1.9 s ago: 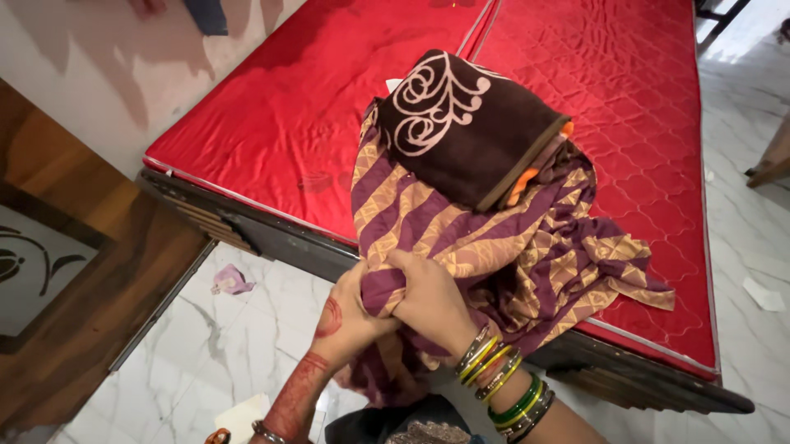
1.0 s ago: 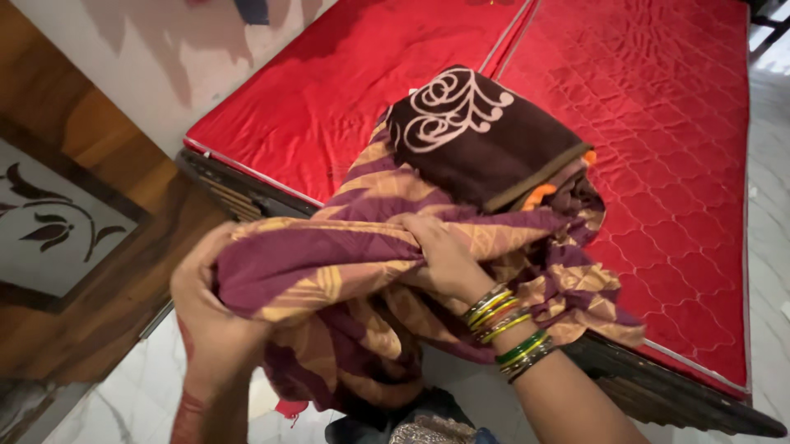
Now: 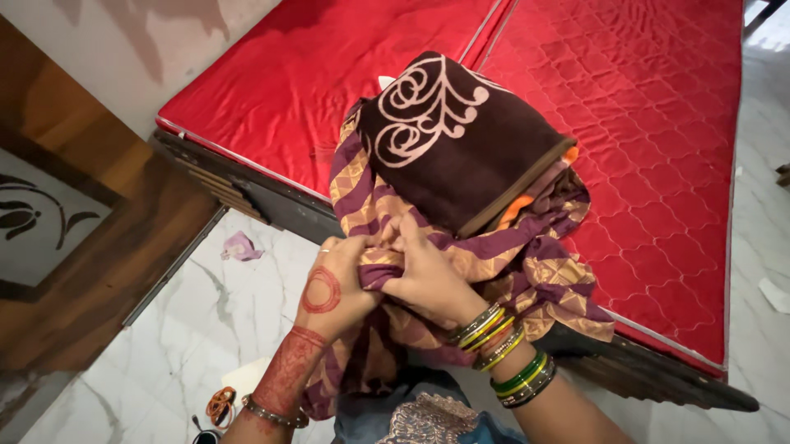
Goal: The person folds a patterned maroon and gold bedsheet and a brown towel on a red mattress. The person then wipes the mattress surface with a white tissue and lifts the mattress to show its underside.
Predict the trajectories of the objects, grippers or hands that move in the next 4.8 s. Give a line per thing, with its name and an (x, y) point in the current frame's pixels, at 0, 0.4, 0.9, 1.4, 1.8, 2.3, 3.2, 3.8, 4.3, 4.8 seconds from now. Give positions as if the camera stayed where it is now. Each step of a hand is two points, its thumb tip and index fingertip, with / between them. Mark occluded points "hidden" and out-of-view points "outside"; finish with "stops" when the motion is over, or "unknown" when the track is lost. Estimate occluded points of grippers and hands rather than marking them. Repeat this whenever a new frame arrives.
folded brown blanket with pink swirls: (463, 142) (463, 142) (463, 142) (463, 142) (463, 142) (463, 142) (463, 142) (463, 142) (439, 125) (438, 132)
maroon and gold patterned bedsheet: (438, 271) (446, 262) (425, 271) (451, 267) (451, 270) (424, 247) stops
left hand: (375, 285)/(372, 244) (363, 267)/(357, 244) (355, 244)/(350, 215) (396, 252)/(394, 215) (398, 193)/(396, 175) (410, 152)/(408, 143) (442, 84)/(440, 57) (446, 116)/(426, 91) (410, 127)/(382, 127) (405, 142)/(377, 150)
right hand: (375, 278)/(384, 231) (391, 285)/(376, 226) (415, 233)/(400, 204) (408, 244)/(404, 219) (407, 197)/(398, 183) (414, 157)/(412, 149) (481, 78)/(493, 62) (491, 110)/(516, 95) (493, 105)/(519, 86) (499, 104)/(518, 94)

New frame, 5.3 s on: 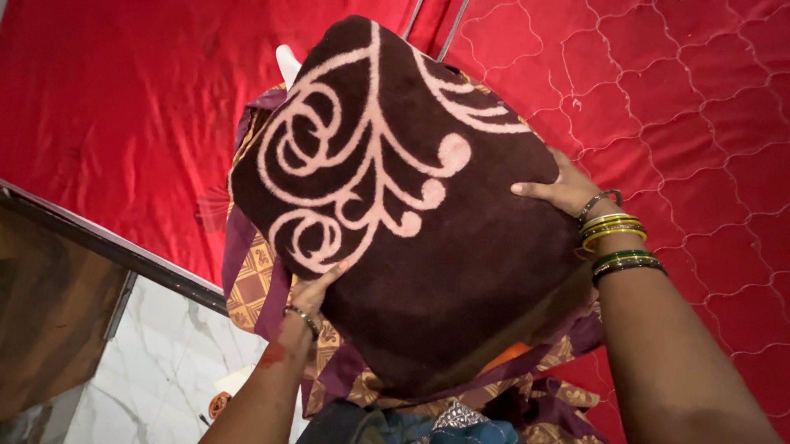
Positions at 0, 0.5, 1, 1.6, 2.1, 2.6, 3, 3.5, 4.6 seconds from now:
folded brown blanket with pink swirls: (407, 210) (406, 219) (401, 227) (374, 240) (304, 316) outside outside outside hidden
left hand: (349, 262)/(323, 252) (340, 275)/(333, 269) (335, 287)/(340, 282) (324, 308)/(309, 287) (222, 403)/(206, 363) outside outside unknown
right hand: (516, 189)/(543, 149) (517, 193)/(529, 175) (506, 195)/(511, 179) (477, 212)/(486, 184) (414, 275)/(413, 238) (234, 400)/(248, 342) outside unknown

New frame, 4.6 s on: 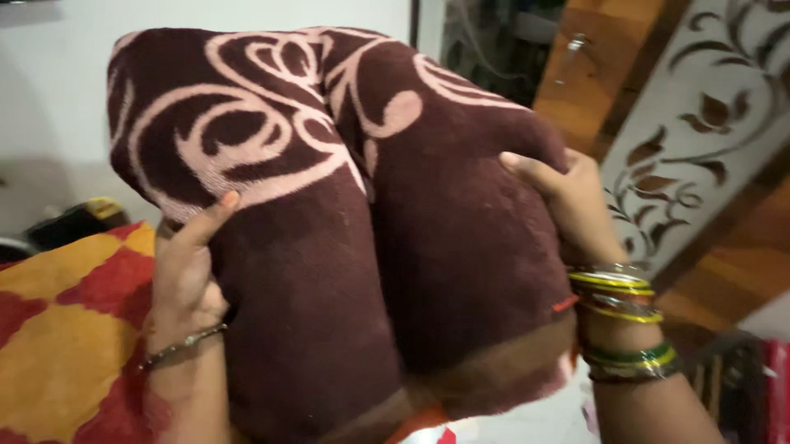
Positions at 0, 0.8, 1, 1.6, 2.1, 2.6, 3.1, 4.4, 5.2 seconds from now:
folded brown blanket with pink swirls: (364, 228) (242, 244) (246, 247) (236, 240) (230, 239) (230, 239) (230, 239) (230, 239) hidden
left hand: (232, 200)/(217, 166) (150, 205)/(108, 219) (153, 215)/(113, 228) (148, 224)/(73, 219) (138, 218)/(123, 188) (150, 219)/(133, 201) (188, 215)/(160, 191) (592, 415)/(602, 367) outside
right hand: (513, 162)/(507, 154) (311, 182)/(326, 177) (320, 190)/(335, 184) (306, 192)/(313, 166) (273, 209)/(277, 180) (285, 213)/(290, 188) (316, 221)/(325, 197) (627, 407)/(648, 397) outside

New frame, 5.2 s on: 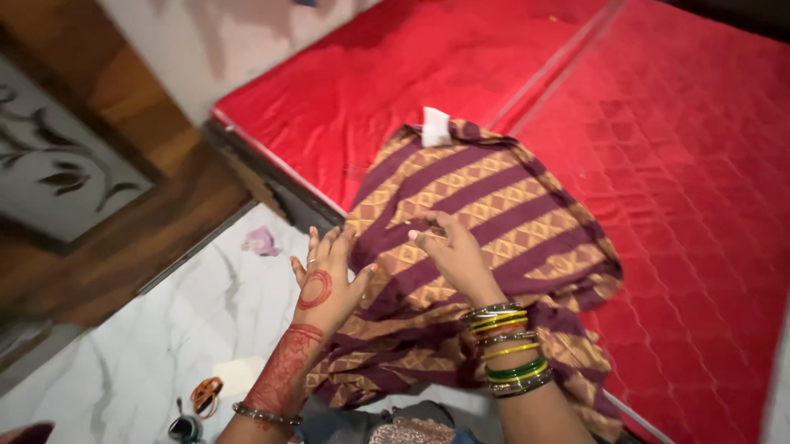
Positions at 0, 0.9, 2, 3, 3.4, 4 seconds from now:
maroon and gold patterned bedsheet: (469, 259) (479, 238) (475, 241) (414, 242) (391, 267) (296, 306)
left hand: (374, 270)/(349, 233) (461, 279)/(446, 247) (455, 293)/(445, 271) (362, 282)/(362, 275) (314, 311)/(314, 296) (138, 371)/(120, 372)
right hand: (414, 237)/(420, 217) (541, 300)/(566, 304) (513, 277)/(529, 275) (361, 288)/(351, 273) (311, 334)/(299, 308) (203, 403)/(204, 325)

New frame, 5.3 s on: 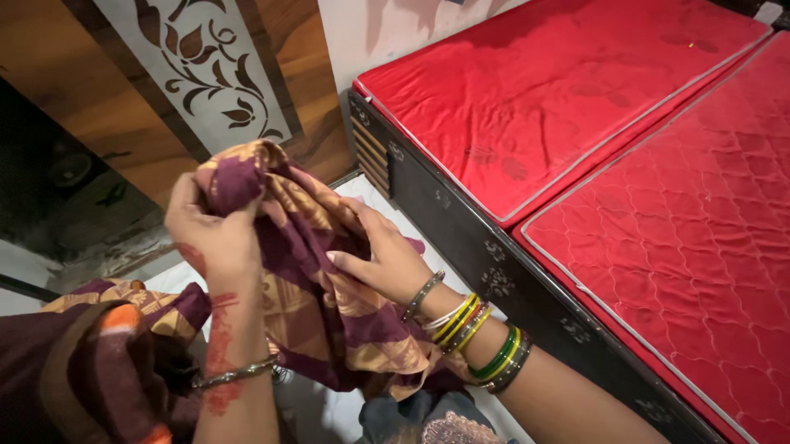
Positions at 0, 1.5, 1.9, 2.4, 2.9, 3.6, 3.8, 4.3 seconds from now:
maroon and gold patterned bedsheet: (315, 271) (383, 342) stops
left hand: (256, 183)/(228, 181) (433, 253)/(440, 238) (517, 270)/(520, 261) (744, 353)/(741, 342) outside outside outside outside
right hand: (333, 259)/(345, 200) (434, 270)/(434, 250) (541, 297)/(534, 277) (789, 388)/(780, 359) outside outside outside outside

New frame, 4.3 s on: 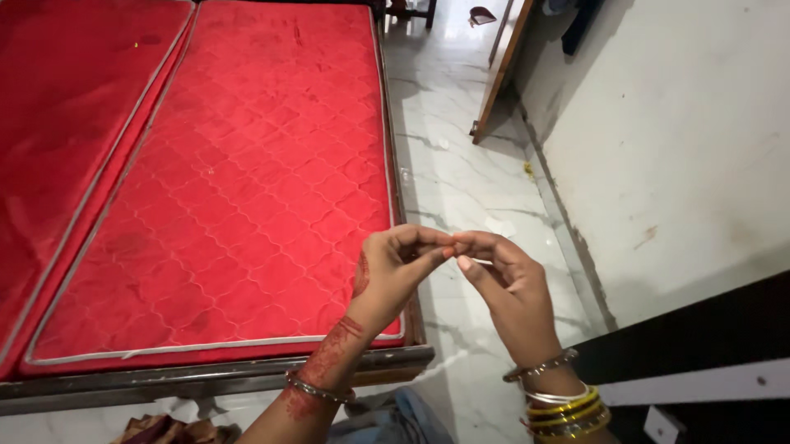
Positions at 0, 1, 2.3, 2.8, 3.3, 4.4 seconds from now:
left hand: (447, 248)/(449, 240) (508, 77)/(507, 74) outside outside outside outside
right hand: (463, 259)/(456, 242) (529, 78)/(516, 72) outside outside outside outside

